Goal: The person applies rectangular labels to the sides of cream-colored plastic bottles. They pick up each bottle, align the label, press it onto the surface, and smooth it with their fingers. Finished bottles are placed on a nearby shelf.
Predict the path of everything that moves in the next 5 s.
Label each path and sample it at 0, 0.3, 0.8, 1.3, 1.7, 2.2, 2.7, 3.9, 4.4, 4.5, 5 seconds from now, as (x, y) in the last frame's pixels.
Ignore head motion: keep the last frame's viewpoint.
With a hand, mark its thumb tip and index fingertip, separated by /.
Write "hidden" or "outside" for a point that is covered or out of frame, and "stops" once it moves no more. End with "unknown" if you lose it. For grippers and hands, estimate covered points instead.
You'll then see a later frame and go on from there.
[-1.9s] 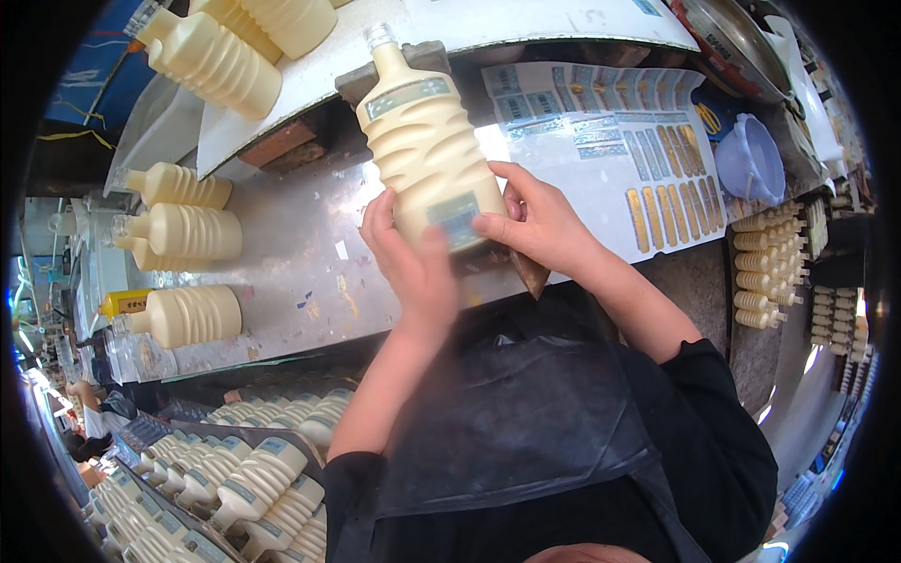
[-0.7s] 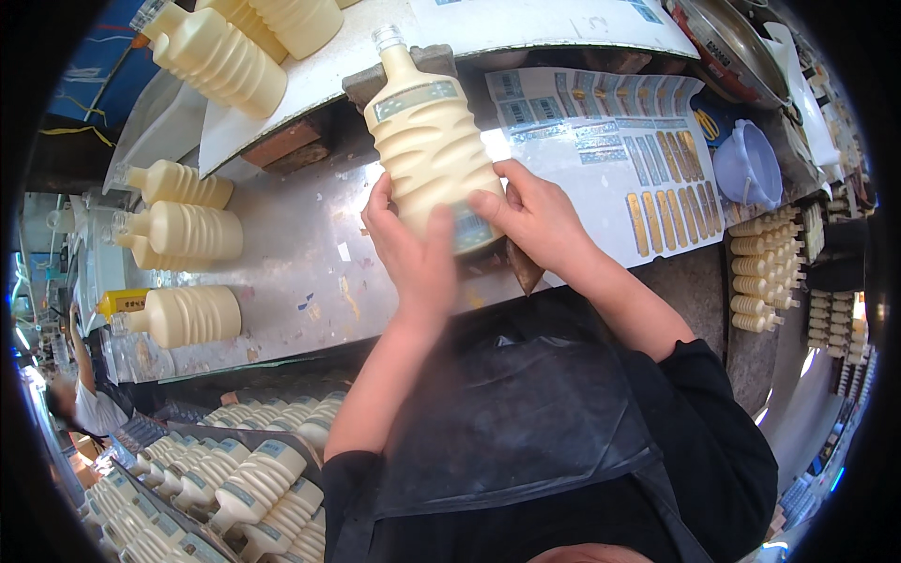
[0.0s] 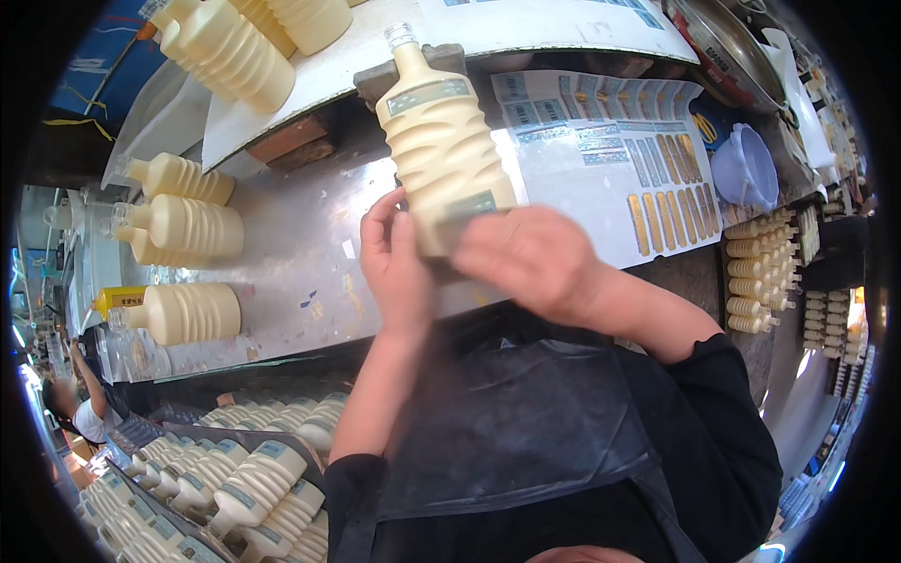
brown flat scraper: (456, 232) (450, 239) (483, 203) (490, 202) (477, 257) (446, 270) (501, 200) (575, 302) (599, 298) (604, 297) (627, 294)
long gold label: (639, 225) (639, 225) (639, 225) (639, 225) (639, 225) (639, 225) (639, 225) (639, 225) (639, 225) (637, 223) (595, 238)
left hand: (403, 215)/(403, 192) (391, 225)/(406, 202) (464, 222)/(394, 191) (450, 207)/(391, 182) (435, 210)/(396, 184) (408, 219)/(406, 196) (457, 232)/(402, 200) (465, 241)/(433, 189) (448, 234)/(416, 181) (455, 237)/(419, 182) (532, 261)/(528, 221)
right hand: (490, 262)/(473, 246) (476, 285)/(462, 268) (501, 214)/(498, 176) (508, 198)/(508, 168) (521, 258)/(509, 252) (469, 290)/(455, 275) (508, 202)/(516, 168) (557, 240)/(553, 245) (636, 270)/(635, 240) (638, 265)/(635, 240) (602, 244)/(588, 247)

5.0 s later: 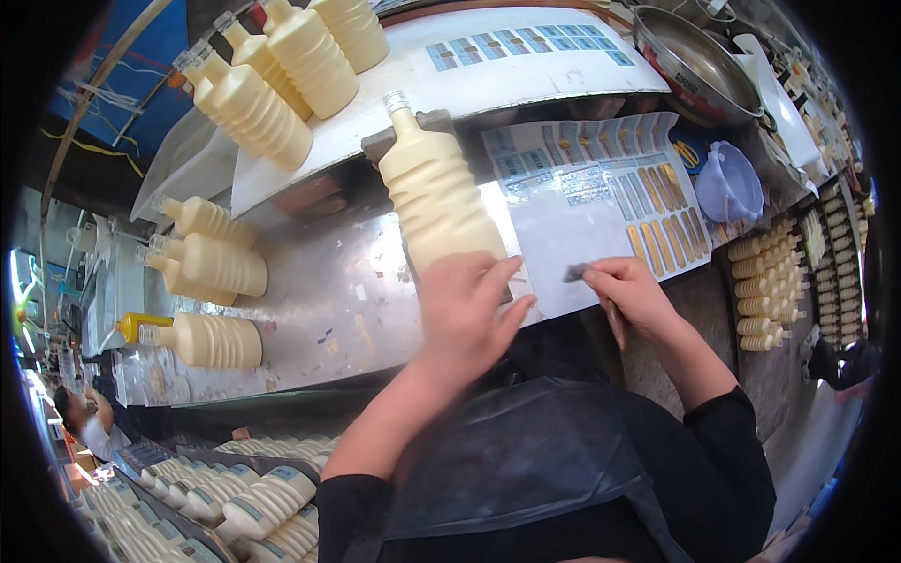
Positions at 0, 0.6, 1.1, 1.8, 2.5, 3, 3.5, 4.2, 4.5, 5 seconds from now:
cream ribbed bottle: (435, 203) (435, 203) (431, 212) (446, 211) stops
brown flat scraper: (617, 322) (560, 280) hidden hidden (503, 196) (509, 198) (501, 206) stops
long gold label: (577, 272) (484, 209) hidden hidden (424, 164) stops
left hand: (519, 295)/(510, 259) (459, 207)/(445, 172) (434, 217)/(372, 192) (448, 209)/(393, 187) (389, 168)/(411, 170) (375, 172)/(399, 171) (404, 158)/(391, 159) (404, 158)/(389, 158) (411, 160)/(389, 153) (413, 161)/(392, 155)
right hand: (588, 278)/(577, 282) (500, 211)/(483, 194) (675, 34)/(671, 36) (672, 42)/(678, 45) (446, 152)/(459, 158) (455, 139)/(451, 142) (444, 155)/(451, 150) (446, 149)/(448, 149) stops

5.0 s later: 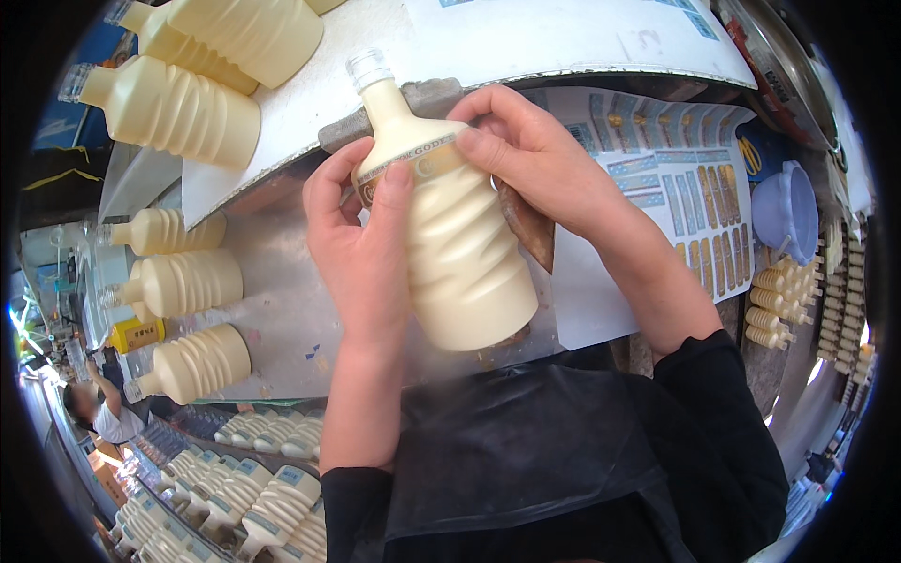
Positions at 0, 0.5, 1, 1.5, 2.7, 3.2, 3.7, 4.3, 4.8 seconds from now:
brown flat scraper: (528, 227) (533, 225) (527, 226) (542, 214) (459, 152) (521, 222) (506, 233) (502, 235) (521, 232)
left hand: (399, 166)/(367, 146) (401, 163)/(370, 143) (401, 161)/(371, 142) (399, 161)/(366, 145) (381, 165)/(373, 142) (350, 185)/(362, 150) (368, 162)/(369, 152) (366, 162)/(370, 147) (349, 170)/(369, 149)
right hand: (453, 137)/(453, 131) (449, 136)/(452, 123) (450, 136)/(450, 130) (470, 125)/(450, 125) (502, 165)/(488, 142) (453, 134)/(453, 128) (431, 156)/(464, 129) (420, 157)/(471, 131) (445, 155)/(466, 130)

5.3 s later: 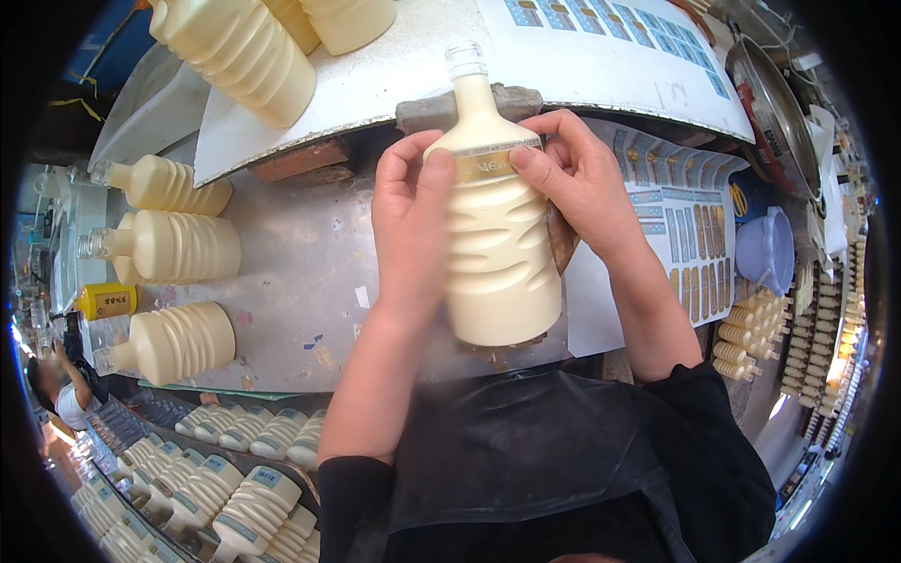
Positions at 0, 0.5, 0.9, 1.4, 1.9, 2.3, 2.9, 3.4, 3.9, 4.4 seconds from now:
cream ribbed bottle: (493, 221) (498, 220) (498, 221) (499, 222) (500, 221) (513, 220) (494, 219) (486, 219) (486, 218) (494, 203)
brown flat scraper: (562, 238) (565, 237) (566, 238) (570, 234) (572, 232) (602, 232) (583, 244) (568, 222) (463, 217) hidden
long gold label: (486, 165) (491, 163) (490, 163) (493, 164) (500, 163) (518, 162) (490, 165) (481, 167) (488, 165) (497, 161)
left hand: (440, 149)/(438, 138) (460, 153)/(444, 137) (439, 154)/(442, 142) (439, 148)/(450, 142) (402, 159)/(433, 139) (390, 175)/(427, 143) (411, 162)/(431, 136) (421, 155)/(424, 138) (415, 157)/(425, 143) (382, 178)/(416, 156)
right hand: (511, 155)/(521, 138) (514, 153)/(523, 140) (514, 153)/(524, 139) (519, 150)/(527, 139) (524, 146)/(526, 136) (570, 147)/(536, 146) (548, 164)/(522, 138) (547, 143)/(525, 137) (516, 252)/(493, 228) (458, 269)/(428, 230)

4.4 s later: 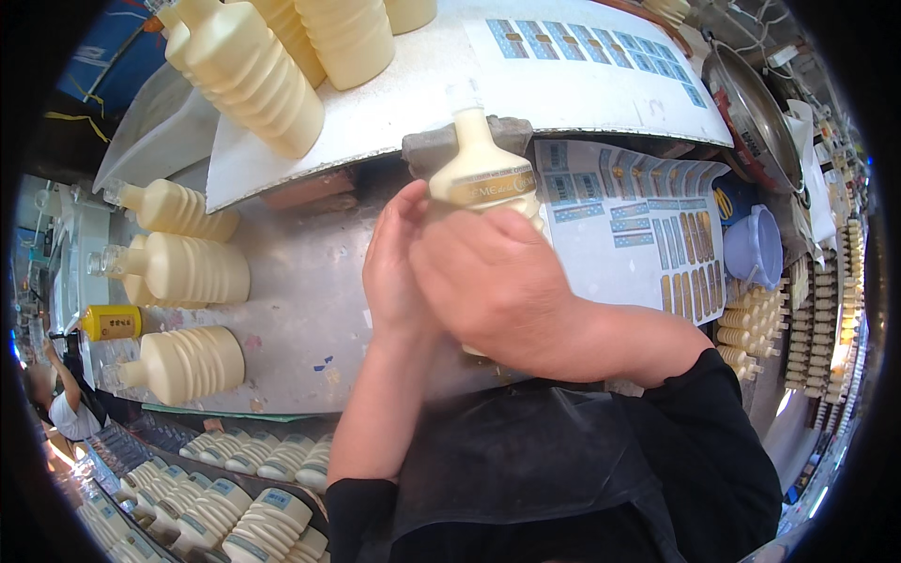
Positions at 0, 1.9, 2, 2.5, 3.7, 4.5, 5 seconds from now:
cream ribbed bottle: (491, 225) (489, 234) (485, 239) (494, 241) (484, 242) (475, 259) (498, 251)
brown flat scraper: hidden (423, 152) (419, 168) (439, 150) (524, 127) (445, 116) (493, 126)
long gold label: (493, 186) (458, 181) (461, 182) (475, 187) (479, 189) stops
left hand: (388, 205)/(418, 184) (479, 240)/(445, 198) (486, 243)/(441, 201) (494, 244)/(442, 201) (442, 181)/(440, 177) (428, 188)/(448, 174) (460, 179)/(446, 173)
right hand: (463, 284)/(435, 250) (480, 188)/(453, 158) (475, 179)/(446, 149) (471, 161)/(474, 129) (536, 135)/(541, 97) (460, 141)/(458, 89) (507, 138)/(515, 88)

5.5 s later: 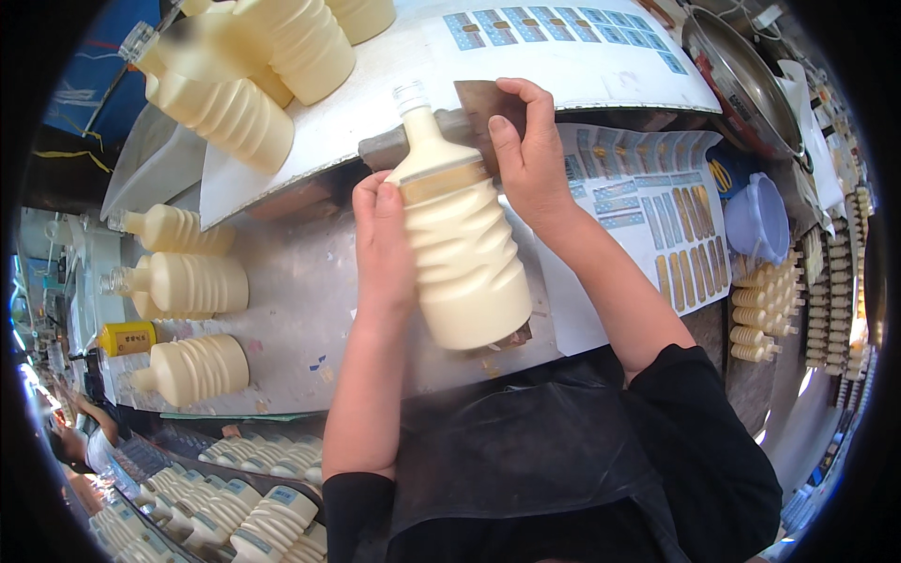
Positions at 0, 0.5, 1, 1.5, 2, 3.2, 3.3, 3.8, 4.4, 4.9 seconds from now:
cream ribbed bottle: (458, 234) (454, 234) (452, 200) (453, 233) (453, 233) (451, 231) (452, 230) (449, 233) (454, 227) (453, 227)
brown flat scraper: (484, 115) (500, 142) (524, 145) (545, 149) (552, 160) hidden hidden hidden (587, 345) (575, 333)
blue rectangular label with gold emblem: (463, 31) (463, 31) (463, 31) (463, 31) (488, 59) (681, 63) (745, 68) (705, 109) (476, 303) (480, 313)
left hand: (389, 182)/(400, 174) (473, 250)/(392, 186) (482, 274)/(429, 217) (479, 288)/(395, 226) (480, 297)/(395, 231) (469, 310)/(401, 254) (469, 313)/(400, 257) (468, 311)/(390, 258) (424, 303)/(391, 248) (459, 312)/(405, 257)
right hand: (493, 120)/(504, 82) (508, 154)/(513, 124) (399, 262)/(394, 254) (520, 78)/(522, 76) (515, 99)/(506, 90) (708, 52)/(697, 59) (755, 56)/(747, 63) (739, 84)/(738, 91) (533, 289)/(512, 283) (547, 300)/(522, 306)

